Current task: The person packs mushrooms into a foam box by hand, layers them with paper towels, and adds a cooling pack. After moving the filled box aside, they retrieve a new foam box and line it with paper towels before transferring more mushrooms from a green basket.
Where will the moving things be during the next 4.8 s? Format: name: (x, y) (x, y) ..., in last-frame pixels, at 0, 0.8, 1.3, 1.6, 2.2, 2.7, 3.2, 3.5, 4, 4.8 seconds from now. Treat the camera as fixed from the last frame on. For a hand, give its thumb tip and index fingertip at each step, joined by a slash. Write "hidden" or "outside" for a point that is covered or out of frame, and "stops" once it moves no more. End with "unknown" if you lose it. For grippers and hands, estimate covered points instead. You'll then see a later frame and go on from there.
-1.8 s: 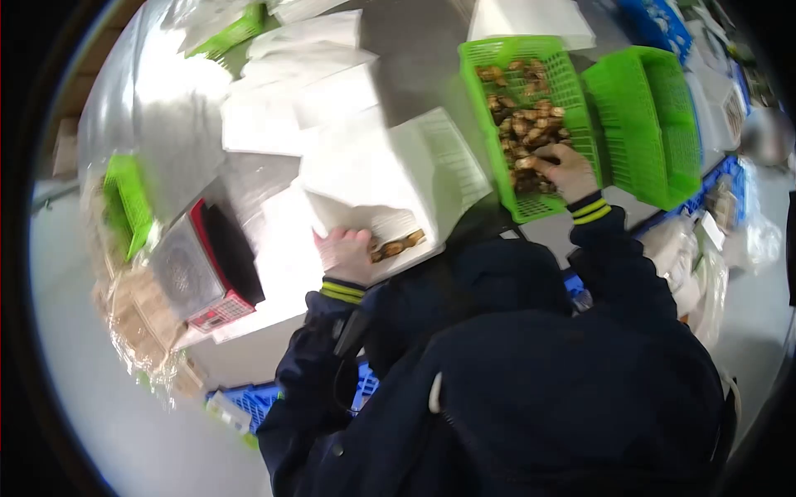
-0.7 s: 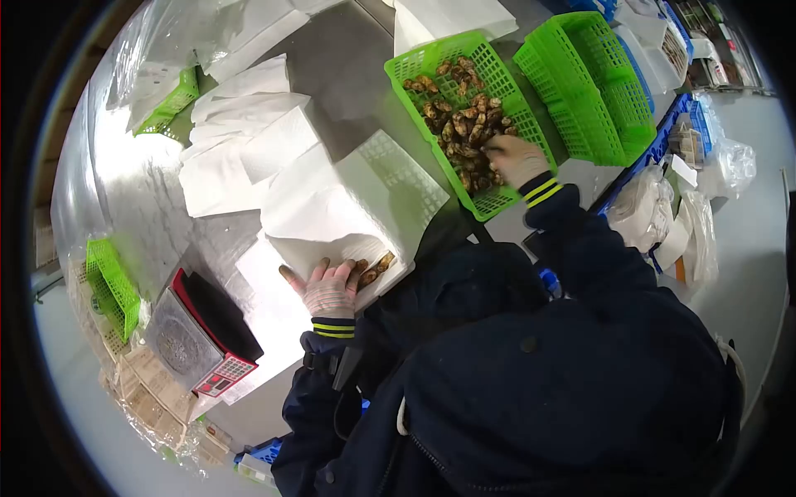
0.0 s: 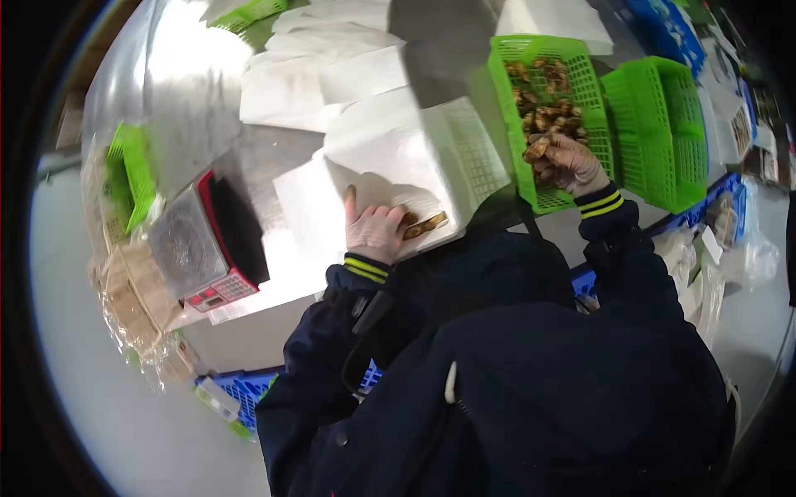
brown mushroom: (537, 149) (411, 195) (419, 216) hidden hidden hidden hidden hidden hidden hidden
left hand: (402, 224)/(400, 215) (403, 223)/(398, 218) (405, 225)/(398, 221) (403, 227)/(399, 219) (395, 222)/(392, 211) (377, 199)/(380, 203) (386, 220)/(391, 211) (386, 221)/(390, 220) (410, 223)/(414, 212) (377, 215)/(377, 202)
right hand: (545, 146)/(530, 138) (414, 196)/(422, 187) (424, 204)/(425, 200) (422, 207)/(425, 203) (419, 204)/(425, 202) (412, 186)/(418, 177) (415, 199)/(418, 195) (423, 208)/(425, 202) (544, 124)/(555, 119) (530, 93)/(524, 75)

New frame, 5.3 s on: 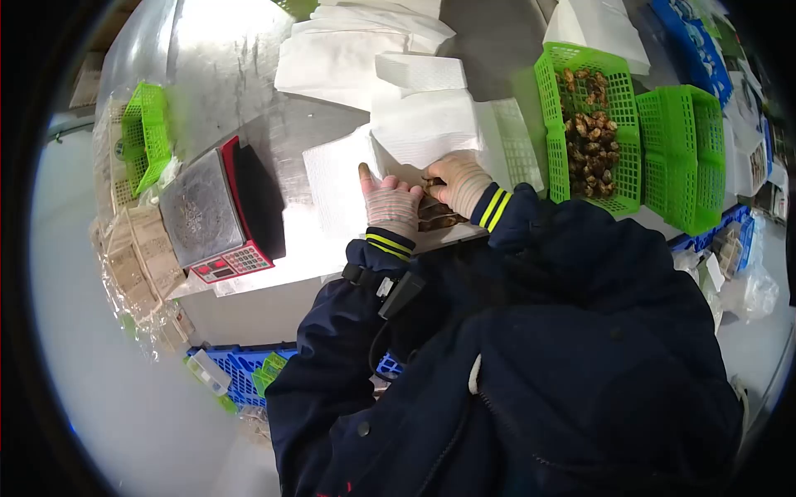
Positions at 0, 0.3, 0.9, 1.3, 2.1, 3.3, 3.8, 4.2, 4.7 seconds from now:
brown mushroom: hidden hidden hidden (579, 121) (456, 185) hidden hidden hidden hidden
left hand: (411, 204)/(413, 196) (419, 206)/(418, 194) (427, 198)/(427, 192) (427, 200)/(430, 189) (422, 203)/(427, 191) (416, 175)/(415, 177) (422, 184)/(423, 183) (423, 209)/(427, 194) (425, 201)/(426, 189)
right hand: (430, 189)/(431, 178) (439, 191)/(443, 187) (574, 128)/(574, 118) (579, 128)/(587, 111) (466, 189)/(461, 176) (457, 167)/(460, 161) (455, 180)/(460, 176) (460, 187)/(462, 182) (446, 195)/(450, 189)

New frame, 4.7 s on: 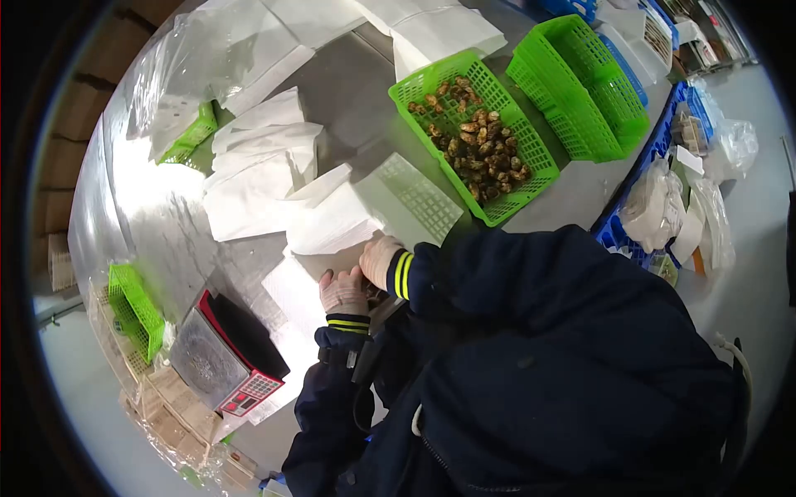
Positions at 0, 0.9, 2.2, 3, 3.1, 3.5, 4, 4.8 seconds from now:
handful of brown mushrooms: hidden hidden (493, 184) (476, 208) (476, 210) (459, 226) (444, 241) (447, 233)
left hand: (363, 282)/(359, 272) (499, 246)/(495, 232) (479, 160)/(480, 158) (464, 185)/(467, 185) (466, 185)/(468, 186) (446, 205)/(448, 201) (430, 225)/(433, 219) (439, 213)/(441, 210)
right hand: (374, 270)/(376, 262) (495, 128)/(488, 119) (472, 137)/(471, 130) (452, 125)/(449, 114) (449, 126)/(444, 113) (451, 126)/(440, 123) (468, 103)/(468, 96) (440, 148)/(438, 131)

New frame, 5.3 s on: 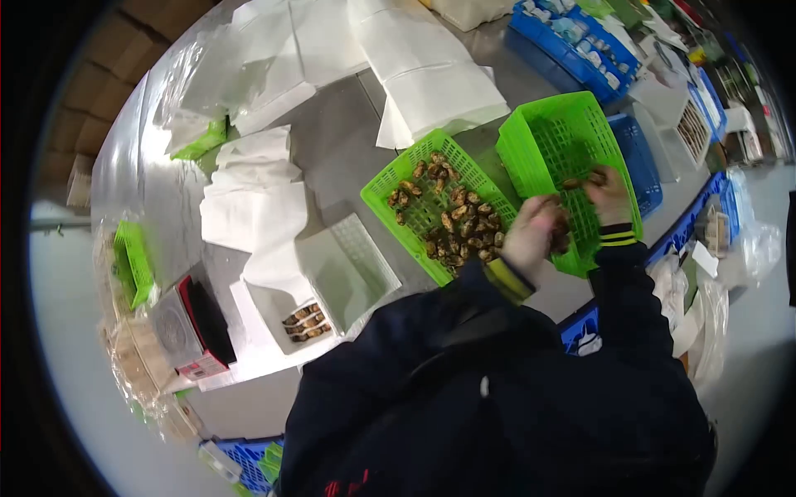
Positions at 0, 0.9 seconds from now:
green plastic basket of mushrooms: (443, 211) (426, 230)
handful of brown mushrooms: (558, 229) (588, 204)
left hand: (546, 204)/(553, 197) (387, 265)/(368, 251)
right hand: (579, 181)/(586, 171) (417, 186)/(418, 173)

